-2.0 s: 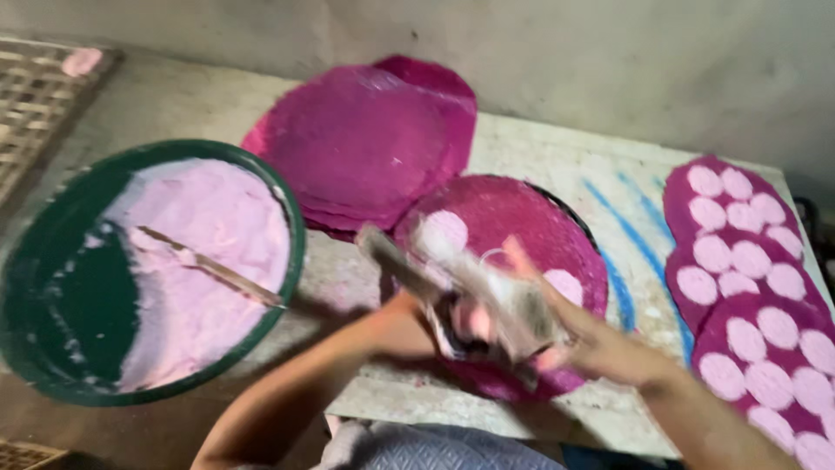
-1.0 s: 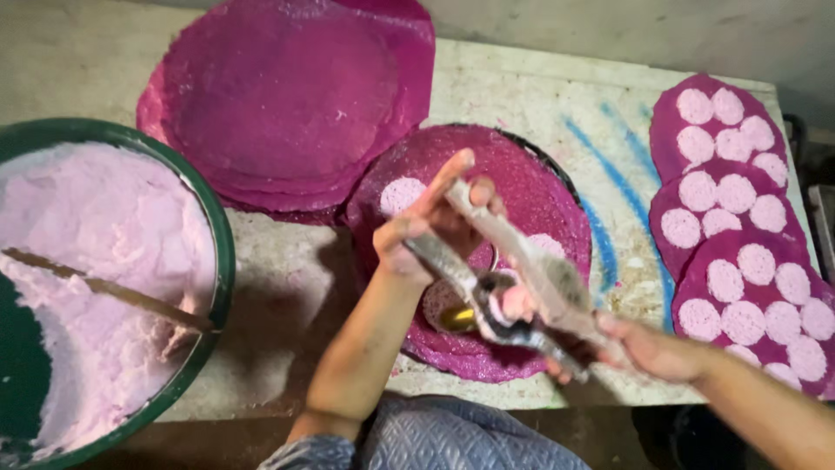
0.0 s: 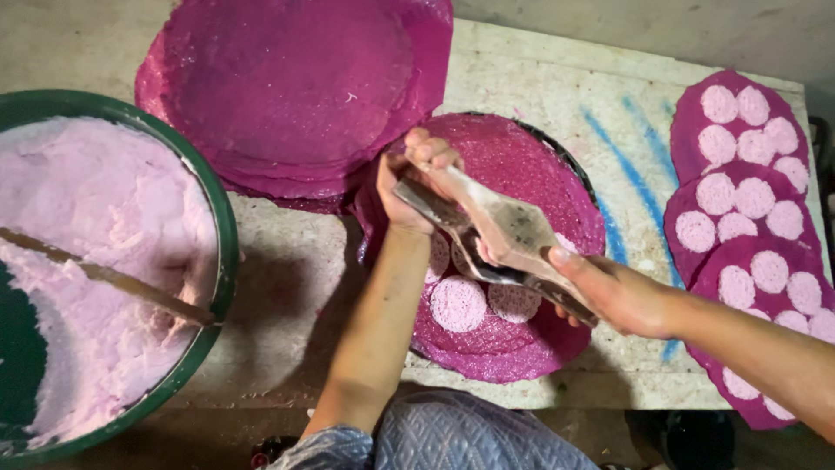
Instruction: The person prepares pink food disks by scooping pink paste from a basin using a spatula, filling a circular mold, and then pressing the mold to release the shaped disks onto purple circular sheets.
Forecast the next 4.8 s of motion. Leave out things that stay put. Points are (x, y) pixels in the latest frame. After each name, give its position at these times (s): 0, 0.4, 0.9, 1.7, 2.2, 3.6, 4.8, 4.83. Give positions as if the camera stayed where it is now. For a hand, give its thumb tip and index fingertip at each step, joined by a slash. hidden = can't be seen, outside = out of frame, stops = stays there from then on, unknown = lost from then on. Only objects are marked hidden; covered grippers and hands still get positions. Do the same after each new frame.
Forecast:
wooden hand press with brass nozzle: (502, 242) (517, 222) (513, 241) (541, 232) (679, 267) (488, 176) (503, 165) (502, 162)
small white ring mold: (475, 253) (475, 253) (475, 253) (475, 253) (492, 249) (481, 205) stops
left hand: (392, 147)/(409, 149) (423, 121)/(437, 129) (406, 139)/(433, 143) (452, 170)/(457, 155) (503, 283)/(481, 207) (373, 102)/(396, 112) (405, 92)/(421, 102) (406, 91)/(421, 100)
right hand: (555, 250)/(560, 310) (567, 244)/(573, 283) (557, 251)/(563, 303) (615, 283)/(556, 276) (740, 354)/(668, 279) (536, 188)/(542, 227) (551, 175)/(567, 213) (551, 174)/(565, 212)

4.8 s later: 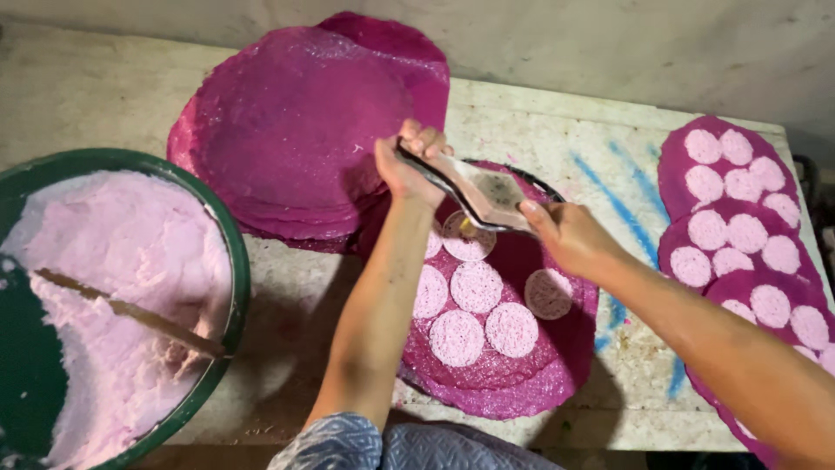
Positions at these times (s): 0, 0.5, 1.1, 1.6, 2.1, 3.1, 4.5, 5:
wooden hand press with brass nozzle: (485, 196) (481, 202) (700, 292) (761, 383) (492, 416) outside outside outside
small white ring mold: (468, 235) (468, 235) (478, 240) (526, 239) (518, 255) stops
wooden spatula: (130, 312) (130, 312) (130, 312) (130, 312) (130, 312) (195, 356) (173, 329) (107, 348)
left hand: (397, 136)/(410, 144) (379, 118)/(412, 122) (469, 275)/(495, 197) (519, 272)/(519, 261) (489, 413)/(517, 360) outside outside outside
right hand: (529, 205)/(548, 240) (521, 216)/(528, 236) (735, 356)/(657, 342) (791, 448)/(711, 403) outside/(596, 412) outside (46, 403)/outside (13, 416)/outside

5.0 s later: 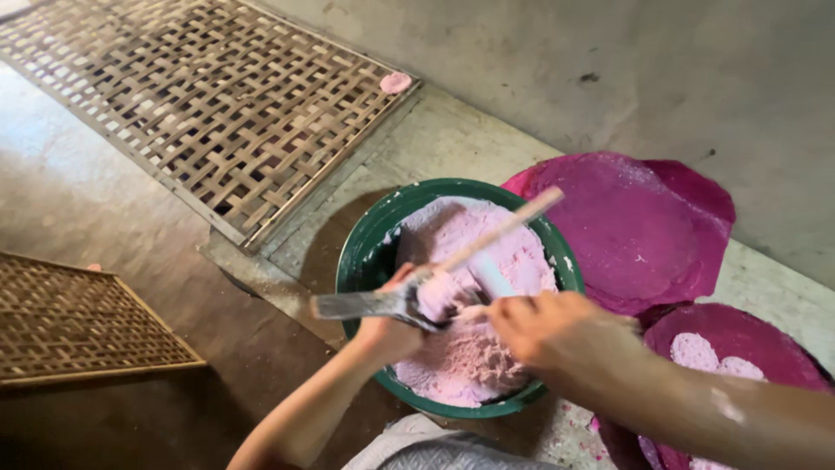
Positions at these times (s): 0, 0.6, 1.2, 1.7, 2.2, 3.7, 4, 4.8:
wooden hand press with brass nozzle: (428, 295) (390, 264) (373, 250) (403, 244) (358, 192) outside outside (827, 459)
wooden spatula: (472, 312) (494, 281) (487, 260) (477, 258) (461, 308) (475, 318) stops
round tray lined with purple sheets: (731, 392) (731, 392) (731, 392) (731, 392) (731, 392) (731, 392) (719, 425) (814, 455)
left hand: (443, 313)/(452, 279) (410, 273)/(410, 242) (396, 255)/(391, 227) (414, 251)/(389, 204) (388, 220)/(392, 207) (809, 327)/(799, 298) (700, 292)/(702, 288) (725, 362)/(734, 344)
right hand: (531, 341)/(506, 310) (586, 318)/(552, 276) (544, 304)/(525, 265) (502, 298)/(496, 275) (502, 358)/(486, 317) outside outside outside

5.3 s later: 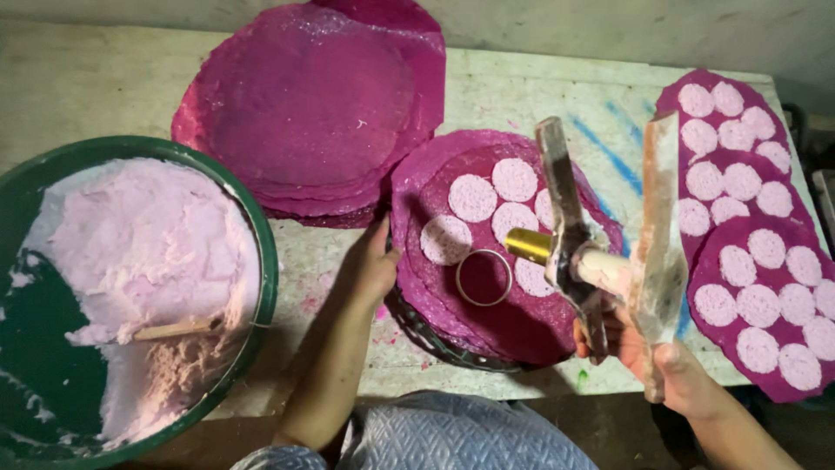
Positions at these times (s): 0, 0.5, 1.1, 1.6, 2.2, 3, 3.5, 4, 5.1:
wooden hand press with brass nozzle: (600, 268) (526, 293) (502, 247) (511, 243) (497, 252) (524, 243) (643, 300) (688, 329) (673, 330)
left hand: (400, 250)/(389, 208) (415, 205)/(481, 150) (380, 178)/(403, 168) (403, 175)/(428, 168) (399, 166)/(419, 166) (450, 191)/(456, 170) (472, 306)/(479, 224) (487, 311)/(492, 232) (470, 319)/(490, 293)
right hand: (664, 347)/(587, 303) (602, 309)/(544, 326) (557, 252)/(548, 300) (556, 250)/(571, 299) (539, 258)/(548, 311) (583, 296)/(544, 294) (686, 369)/(626, 290) (726, 404)/(669, 320) (706, 406)/(641, 335)

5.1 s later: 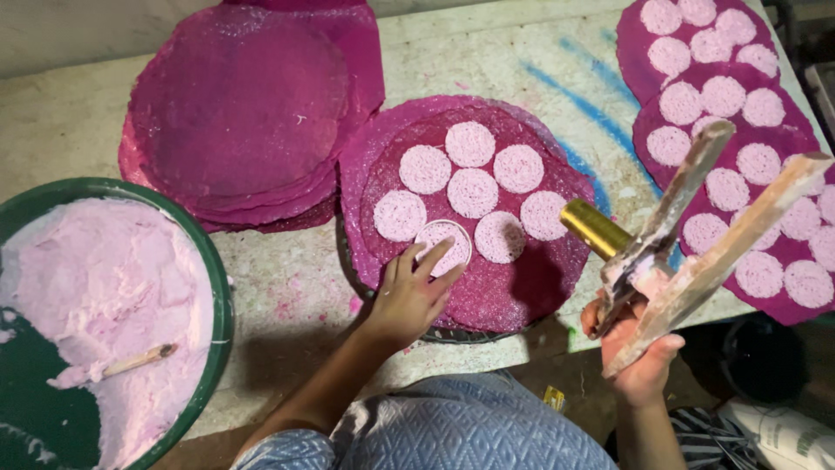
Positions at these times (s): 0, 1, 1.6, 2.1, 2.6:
wooden hand press with brass nozzle: (648, 274) (645, 272) (662, 270) (670, 272) (663, 256)
small white ring mold: (442, 249) (448, 252) (485, 296) (499, 311) (499, 311)
left hand: (447, 297)/(463, 268) (451, 289)/(441, 214) (485, 334)/(481, 252) (461, 296)/(463, 268) (389, 301)/(354, 272)
right hand: (686, 349)/(620, 283) (683, 343)/(619, 281) (697, 345)/(630, 283) (707, 343)/(646, 297) (702, 324)/(623, 279)

